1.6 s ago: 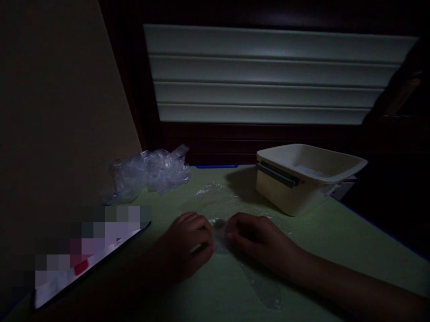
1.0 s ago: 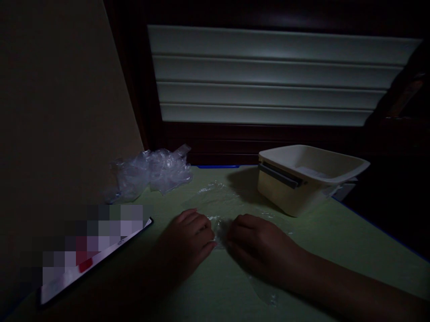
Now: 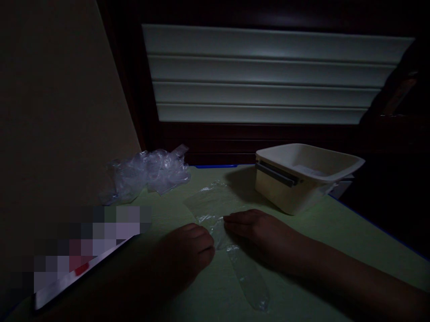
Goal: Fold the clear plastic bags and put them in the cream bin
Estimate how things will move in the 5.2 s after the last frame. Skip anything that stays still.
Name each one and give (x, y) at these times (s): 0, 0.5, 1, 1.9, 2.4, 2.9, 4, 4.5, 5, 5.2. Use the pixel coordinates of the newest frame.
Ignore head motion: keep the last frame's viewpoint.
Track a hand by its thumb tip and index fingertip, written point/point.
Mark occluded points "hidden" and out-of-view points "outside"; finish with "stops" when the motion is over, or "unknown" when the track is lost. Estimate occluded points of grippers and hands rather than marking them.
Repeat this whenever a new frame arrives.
clear plastic bag: (222, 231) (229, 231) (228, 229) (229, 226) (224, 228) (224, 226) (228, 219) (224, 235) (230, 238) (229, 240)
left hand: (210, 250)/(211, 256) (216, 251)/(218, 254) (219, 264)/(222, 262) (219, 257)/(217, 260) (222, 269)/(213, 269) (220, 269)/(219, 263) (218, 263)/(212, 265) (219, 262)/(213, 264) (218, 258)/(214, 260) (220, 265)/(217, 268)
right hand: (239, 235)/(224, 236) (250, 276)/(243, 267) (239, 260)/(237, 264) (234, 250)/(230, 257) (231, 243)/(225, 228) (231, 243)/(229, 236) (239, 254)/(217, 252) (241, 239)/(221, 230) (243, 225)/(235, 227) (236, 226)/(228, 225)

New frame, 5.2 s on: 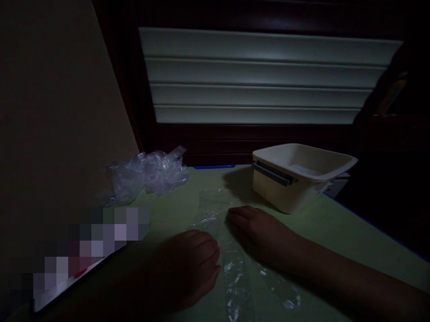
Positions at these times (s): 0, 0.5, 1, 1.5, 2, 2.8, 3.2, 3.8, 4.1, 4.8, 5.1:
left hand: (217, 265)/(215, 268) (215, 266)/(210, 271) (215, 261)/(214, 265) (213, 259)/(211, 264) (217, 261)/(212, 266) (213, 254)/(211, 258) (216, 268)/(210, 270) (219, 267)/(212, 270) stops
right hand: (233, 226)/(226, 225) (244, 274)/(234, 267) (242, 258)/(239, 264) (242, 295)/(227, 262) (235, 253)/(239, 261) (236, 237)/(238, 252) (237, 244)/(220, 239) (240, 255)/(227, 223) (242, 224)/(234, 224) (237, 279)/(230, 263) (239, 284)/(238, 283)

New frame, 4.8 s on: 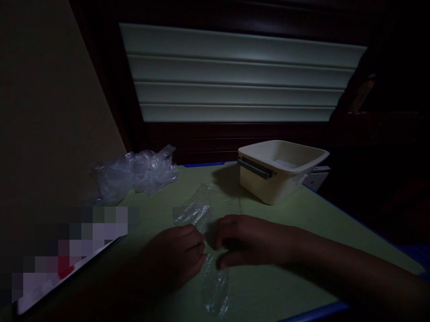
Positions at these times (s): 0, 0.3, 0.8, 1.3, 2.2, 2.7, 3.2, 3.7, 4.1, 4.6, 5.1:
clear plastic bag: (211, 233) (212, 235) (211, 230) (209, 229) (212, 227) (212, 227) (212, 226) (214, 224) (213, 221) (221, 231) (222, 249)
left hand: (205, 254)/(203, 259) (206, 254)/(201, 259) (206, 264)/(208, 254) (209, 259)/(207, 256) (208, 250)/(205, 256) (206, 256)/(199, 260) (205, 255)/(198, 260) (207, 262)/(205, 259) (207, 258)/(214, 241) (205, 254)/(206, 248) (208, 263)/(210, 257)
right hand: (222, 266)/(216, 252) (224, 270)/(223, 269) (224, 252)/(228, 253) (218, 255)/(223, 257) (214, 244)/(222, 256) (218, 240)/(224, 250) (223, 236)/(221, 220) (224, 230)/(222, 225) (220, 250)/(217, 252) (220, 246)/(217, 262) (230, 249)/(208, 237)

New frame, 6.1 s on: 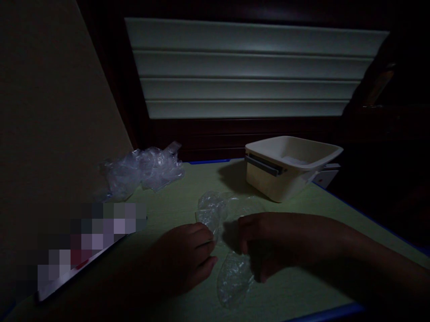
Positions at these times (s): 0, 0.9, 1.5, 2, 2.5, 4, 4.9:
clear plastic bag: (230, 240) (226, 220) (230, 220) (230, 219) (233, 218) (232, 216) (234, 248)
left hand: (213, 256)/(215, 257) (209, 232)/(208, 247) (211, 229)/(207, 243) (210, 227)/(201, 230) (217, 243)/(225, 237) (219, 252)/(222, 246) (206, 243)/(203, 234)
right hand: (263, 282)/(244, 259) (261, 255)/(253, 243) (264, 240)/(271, 241) (269, 236)/(266, 235) (266, 236)/(263, 233) (259, 258)/(249, 248) (263, 222)/(246, 215)

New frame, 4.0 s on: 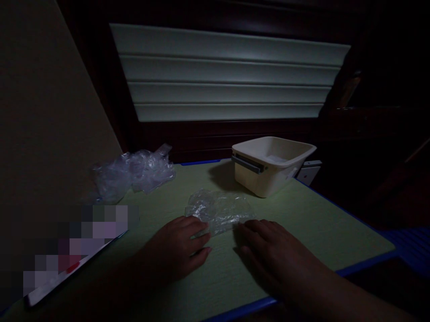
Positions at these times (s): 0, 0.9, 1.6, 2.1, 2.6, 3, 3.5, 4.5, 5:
clear plastic bag: (220, 213) (222, 242) (220, 241) (215, 234) (214, 221) (215, 221) (219, 228) (217, 237) (214, 237)
left hand: (208, 246)/(212, 240) (196, 239)/(194, 231) (194, 234)/(196, 233) (186, 216)/(187, 200) (195, 217)/(191, 208) (193, 219)/(193, 208) (191, 220)/(189, 218) (186, 229)/(191, 231) (184, 229)/(190, 229)
right hand: (244, 248)/(236, 241) (249, 216)/(234, 211) (221, 202)/(223, 201) (222, 197)/(224, 202) (221, 197)/(223, 195) (221, 198)/(221, 194) (223, 203)/(226, 206) (235, 209)/(228, 215) (236, 215)/(219, 219)

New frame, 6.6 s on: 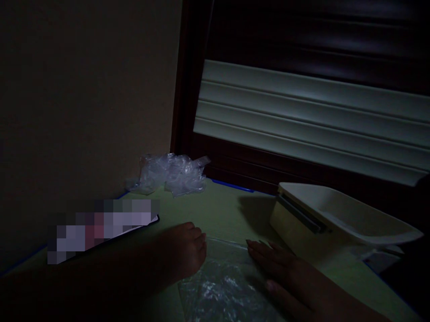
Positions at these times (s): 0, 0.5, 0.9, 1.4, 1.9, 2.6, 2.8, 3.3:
clear plastic bag: (225, 283) (227, 285) (232, 288) (234, 287) (232, 282) (232, 285) (233, 289) (235, 292)
left hand: (202, 247)/(202, 248) (205, 247)/(201, 253) (210, 243)/(216, 235) (211, 255)/(216, 236) (210, 249)/(204, 254) (208, 250)/(210, 253) (210, 251)/(213, 260) (206, 261)/(218, 272)
right hand: (263, 287)/(245, 253) (252, 249)/(247, 248) (261, 249)/(258, 257) (258, 248)/(257, 255) (261, 254)/(259, 235) (259, 254)/(260, 259) (261, 255)/(261, 262) (269, 268)/(261, 273)

